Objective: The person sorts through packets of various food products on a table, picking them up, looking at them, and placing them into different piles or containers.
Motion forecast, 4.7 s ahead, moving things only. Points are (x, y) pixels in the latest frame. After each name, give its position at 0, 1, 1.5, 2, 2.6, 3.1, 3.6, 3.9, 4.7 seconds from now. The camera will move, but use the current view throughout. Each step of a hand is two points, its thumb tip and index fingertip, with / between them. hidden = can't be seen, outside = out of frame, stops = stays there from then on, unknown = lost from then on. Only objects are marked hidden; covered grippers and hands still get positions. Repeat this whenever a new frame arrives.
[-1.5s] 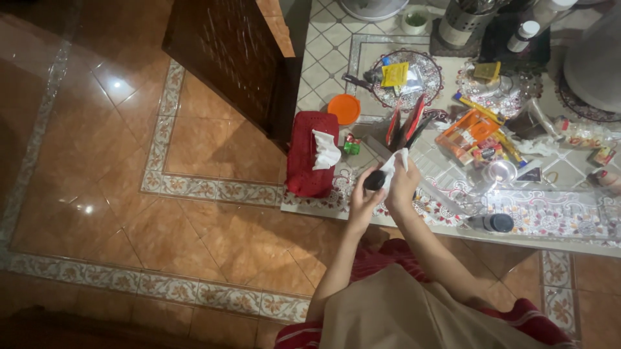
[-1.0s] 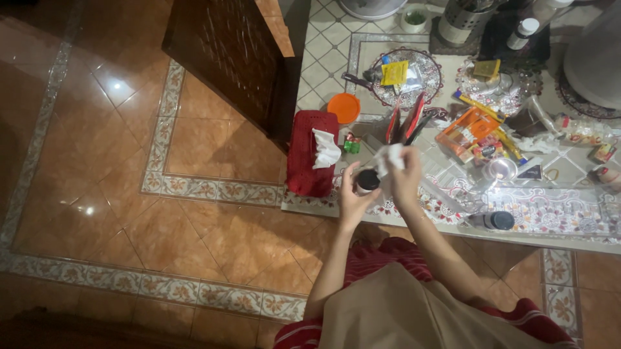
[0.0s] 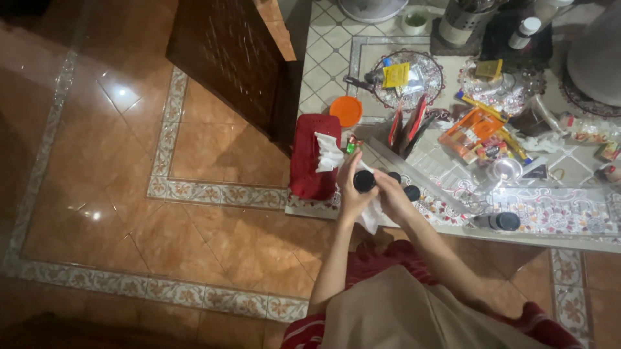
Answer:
small white jar with black lid: (364, 181) (368, 183) (370, 183) (360, 190) (365, 181) (364, 189) (372, 181) (370, 177) (397, 182)
white tissue: (371, 204) (358, 175) (374, 171) (382, 173) (368, 179) (368, 179) (375, 191) (378, 193) (418, 170)
left hand: (375, 183)/(361, 152) (335, 173)/(364, 160) (379, 187)/(373, 175) (367, 193)/(356, 178) (374, 193)/(356, 175) (352, 186)/(364, 183) (379, 187)/(364, 173) (373, 184)/(363, 164) (384, 178)/(399, 168)
right hand: (379, 174)/(367, 171) (367, 189)/(358, 177) (384, 168)/(384, 164) (379, 192)/(373, 172) (373, 184)/(372, 174) (361, 194)/(361, 179) (386, 176)/(377, 176) (384, 171)/(377, 166) (427, 170)/(427, 158)

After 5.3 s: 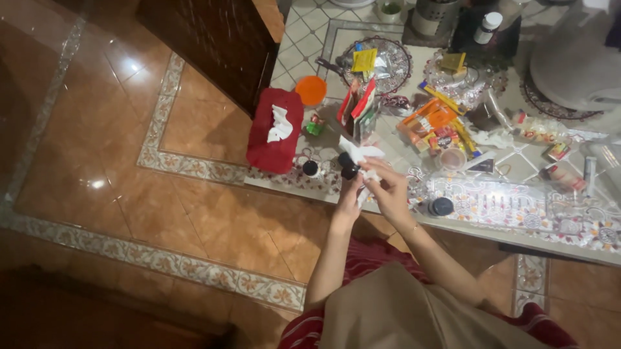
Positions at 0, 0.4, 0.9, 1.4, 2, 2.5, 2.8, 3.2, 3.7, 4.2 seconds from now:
small white jar with black lid: (348, 166) (343, 175) (337, 184) (331, 172) hidden hidden hidden hidden hidden hidden
small white jar with black lid: (348, 158) (348, 158) (348, 158) (341, 157) (330, 156) (334, 148) (336, 144) (343, 145) (336, 135) (337, 146)
white tissue: (361, 158) (366, 169) (365, 163) (337, 150) (327, 144) (353, 147) (346, 146) (363, 151) (348, 140) (355, 140)
left hand: (355, 175)/(366, 159) (370, 189)/(364, 173) (347, 187)/(338, 176) (336, 181)/(323, 158) (323, 155)/(335, 151) (336, 156)/(332, 141) (346, 160)/(330, 136) (336, 154)/(338, 143) (343, 153)/(333, 137) (343, 155)/(337, 130)
right hand: (366, 181)/(362, 165) (363, 193)/(351, 184) (372, 166)/(369, 162) (345, 161)/(338, 141) (331, 160)/(328, 144) (373, 134)/(346, 129) (356, 138)/(345, 129) (375, 133)/(360, 127) (356, 136)/(347, 127) (357, 132)/(352, 143)

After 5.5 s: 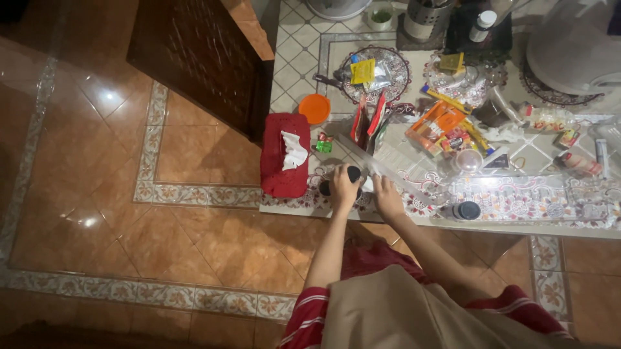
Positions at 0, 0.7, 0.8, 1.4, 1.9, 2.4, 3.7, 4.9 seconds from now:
small white jar with black lid: hidden (369, 161) (368, 165) (371, 165) (364, 162) (377, 164) (434, 205) (394, 202)
white tissue: (371, 179) (372, 154) (370, 155) (366, 148) (386, 149) hidden (481, 192) (427, 194)
left hand: (358, 179)/(349, 164) (370, 173)/(371, 163) (370, 175)/(371, 161) (379, 175)/(359, 161) (377, 171)/(357, 157) (390, 173)/(372, 146) (448, 215)/(437, 190) (405, 205)/(382, 195)
right hand: (376, 193)/(376, 174) (375, 160)/(376, 156) (373, 160)/(375, 154) (388, 147)/(370, 152) (400, 145)/(390, 149) (394, 155)/(376, 158) (481, 186)/(472, 192) (418, 204)/(423, 187)

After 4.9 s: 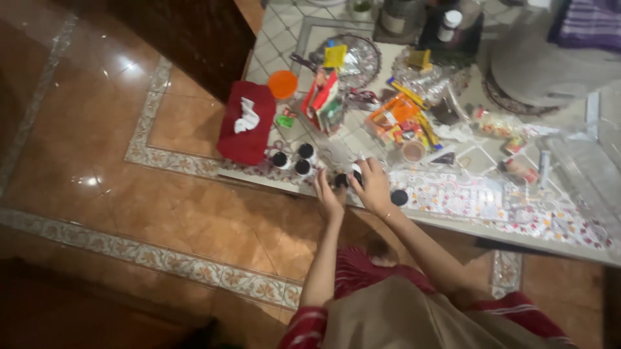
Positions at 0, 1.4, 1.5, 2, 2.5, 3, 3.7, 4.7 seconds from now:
small white jar with black lid: (342, 180) (322, 152) (325, 153) (357, 145) (342, 178) stops
spice jar with dark lid: (399, 198) (399, 198) (399, 198) (399, 198) (399, 198) (390, 175) (405, 190) (402, 181)
white tissue: (358, 169) hidden hidden hidden (394, 140) (404, 162) (415, 187) (416, 172)
left hand: (344, 181)/(325, 168) (320, 153)/(312, 138) (326, 155)/(320, 140) (356, 147)/(355, 135) (384, 143)/(401, 138) (391, 165)/(387, 160) (407, 199)/(401, 178) (412, 187)/(400, 173)
right hand: (349, 177)/(356, 162) (337, 135)/(329, 147) (341, 136)/(332, 145) (367, 131)/(362, 123) (404, 160)/(400, 148) (392, 199)/(395, 184) (410, 187)/(408, 188) (416, 180)/(415, 175)

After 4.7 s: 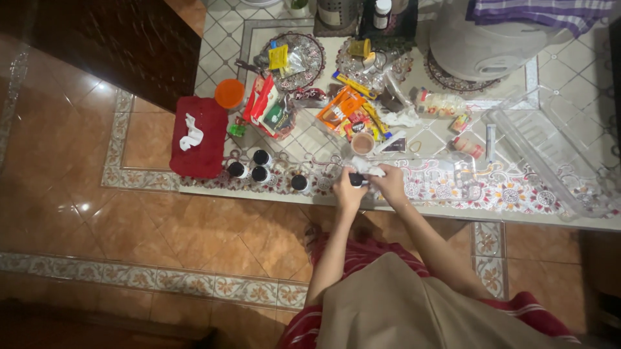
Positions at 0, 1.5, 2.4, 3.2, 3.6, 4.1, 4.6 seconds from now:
small white jar with black lid: (261, 158) (261, 158) (261, 158) (253, 157) (263, 159) (377, 161) (372, 172)
small white jar with black lid: (237, 170) (237, 170) (237, 170) (230, 172) (236, 171) (339, 165) (362, 167)
spice jar with dark lid: (357, 179) (346, 192) (352, 194) stops
white tissue: (370, 169) (374, 187) hidden hidden (260, 168) (378, 170) (376, 181)
left hand: (368, 183)/(353, 172) (355, 195)/(342, 182) (286, 187)/(273, 178) (240, 172)/(219, 162) (242, 174)/(228, 162) (345, 176)/(337, 151) (358, 177)/(361, 155)
right hand: (370, 176)/(369, 171) (369, 194)/(363, 186) (311, 192)/(298, 180) (259, 174)/(240, 149) (265, 175)/(255, 150) (366, 171)/(381, 137) (376, 190)/(372, 160)

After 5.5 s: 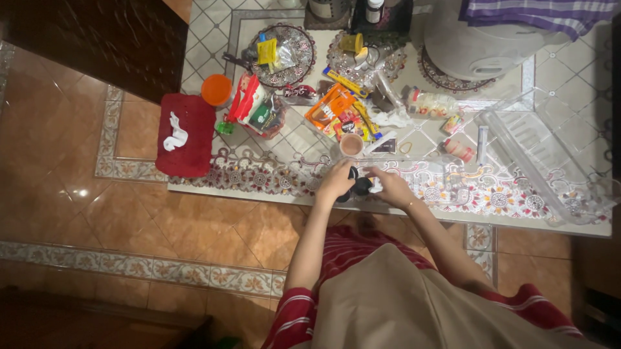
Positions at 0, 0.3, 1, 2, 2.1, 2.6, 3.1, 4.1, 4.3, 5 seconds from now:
white tissue: (376, 185) (372, 184) (374, 182) (389, 160) (381, 162) (348, 144) (287, 133) (289, 71) (287, 69) hidden
yellow sachet: (267, 51) (267, 51) (267, 51) (267, 51) (267, 51) (267, 51) (267, 51) (267, 51) (267, 51) (282, 51)
left hand: (353, 179)/(352, 161) (357, 178)/(355, 162) (358, 174)/(355, 163) (386, 166)/(381, 146) (376, 162)/(376, 148) (346, 148)/(352, 134) (288, 130)/(295, 122) (237, 98)/(239, 94) (248, 81)/(248, 76) (257, 64)/(248, 65)
right hand: (371, 197)/(364, 169) (363, 193)/(364, 175) (365, 189)/(365, 176) (392, 161)/(387, 154) (382, 169)/(379, 157) (352, 163)/(348, 149) (281, 143)/(276, 129) (290, 78)/(293, 67) (284, 73)/(287, 59) (289, 42)/(287, 37)

